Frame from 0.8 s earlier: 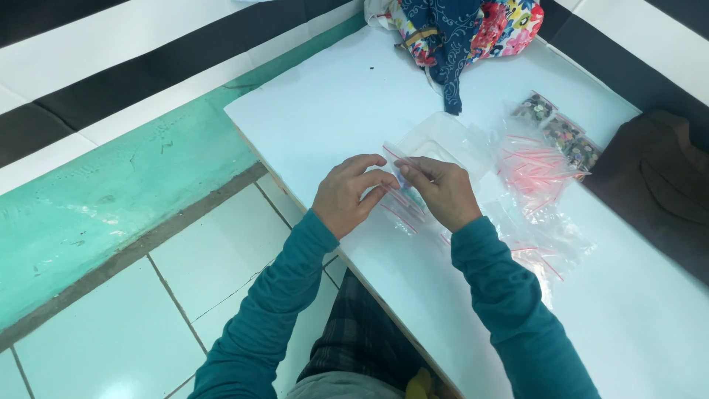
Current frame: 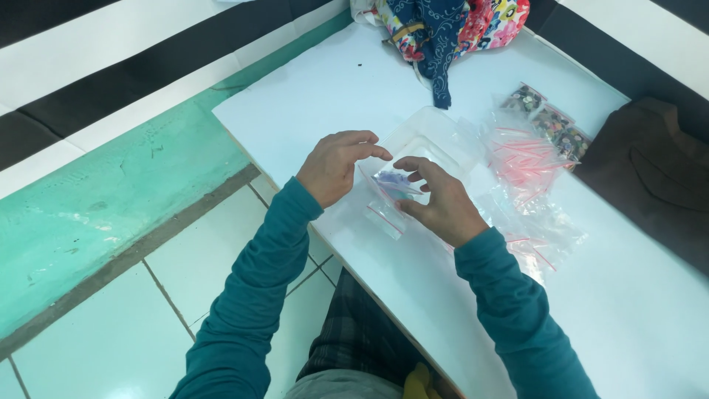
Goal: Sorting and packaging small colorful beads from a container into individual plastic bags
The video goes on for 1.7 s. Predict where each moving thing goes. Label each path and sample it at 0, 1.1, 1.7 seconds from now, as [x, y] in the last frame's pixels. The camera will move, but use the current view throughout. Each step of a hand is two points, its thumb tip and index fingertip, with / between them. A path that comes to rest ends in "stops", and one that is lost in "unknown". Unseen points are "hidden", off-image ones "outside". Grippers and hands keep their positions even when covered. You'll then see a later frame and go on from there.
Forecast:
left hand: [352, 155]/[385, 156] [350, 167]/[373, 174] [355, 167]/[374, 183]
right hand: [398, 204]/[396, 163] [392, 205]/[393, 193] [417, 198]/[415, 194]

